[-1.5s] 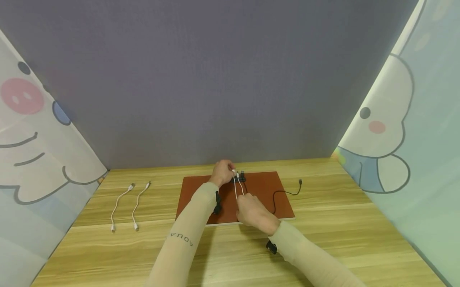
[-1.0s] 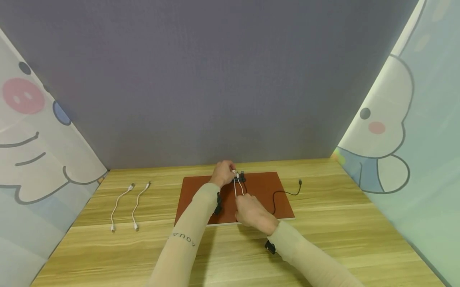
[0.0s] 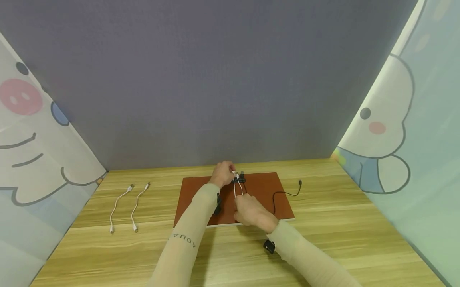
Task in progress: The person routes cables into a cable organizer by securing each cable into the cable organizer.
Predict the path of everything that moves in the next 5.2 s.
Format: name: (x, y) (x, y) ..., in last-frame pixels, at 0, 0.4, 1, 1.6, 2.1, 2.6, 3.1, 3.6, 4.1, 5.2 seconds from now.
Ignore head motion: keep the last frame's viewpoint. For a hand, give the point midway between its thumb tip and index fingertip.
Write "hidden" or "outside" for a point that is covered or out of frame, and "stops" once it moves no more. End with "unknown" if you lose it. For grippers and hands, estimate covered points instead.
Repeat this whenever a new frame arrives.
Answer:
short white USB cable: (134, 207) (134, 207) (134, 207) (134, 207) (134, 207) hidden hidden hidden (140, 237) (168, 208)
left hand: (235, 175) (235, 175) (225, 170) (206, 171) (179, 172) (159, 179) (146, 190) (149, 190) (157, 186) (181, 176)

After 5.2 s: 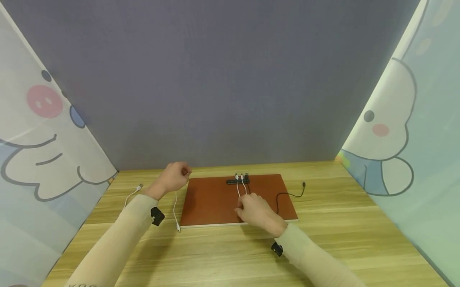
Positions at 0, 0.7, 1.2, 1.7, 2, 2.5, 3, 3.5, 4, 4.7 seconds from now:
short white USB cable: (175, 201) (189, 195) (202, 190) (213, 187) (219, 187) (224, 187) (228, 188) (232, 188) (234, 189) (235, 191)
left hand: (187, 176) (198, 170) (207, 164) (215, 160) (220, 160) (222, 158) (225, 162) (229, 164) (231, 166) (233, 170)
right hand: (235, 216) (228, 211) (221, 212) (214, 210) (215, 214) (225, 214) (231, 218) (235, 219) stops

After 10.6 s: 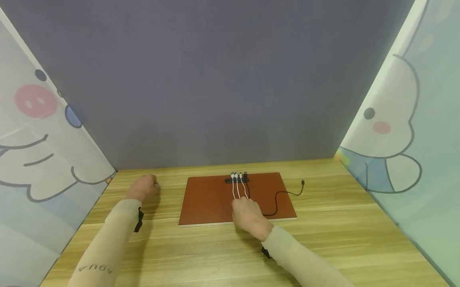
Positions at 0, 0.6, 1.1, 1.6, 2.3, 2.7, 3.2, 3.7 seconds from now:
short white USB cable: (157, 185) (156, 207) (171, 203) (178, 200) (197, 191) (208, 189) (216, 186) (220, 185)
left hand: (151, 189) (170, 187) (179, 181) (188, 176) (201, 168) (210, 165) (213, 161) (214, 161)
right hand: (235, 219) (235, 219) (233, 217) (227, 216) (218, 213) (212, 214) (217, 216) (226, 217)

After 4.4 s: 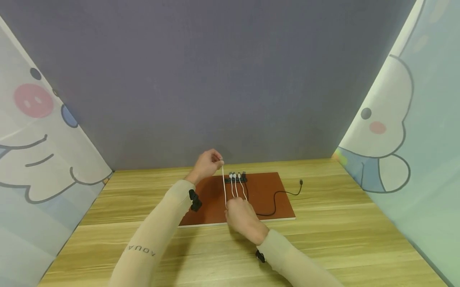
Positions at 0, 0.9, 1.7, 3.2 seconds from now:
left hand: (221, 163) (225, 169) (225, 174) (225, 176)

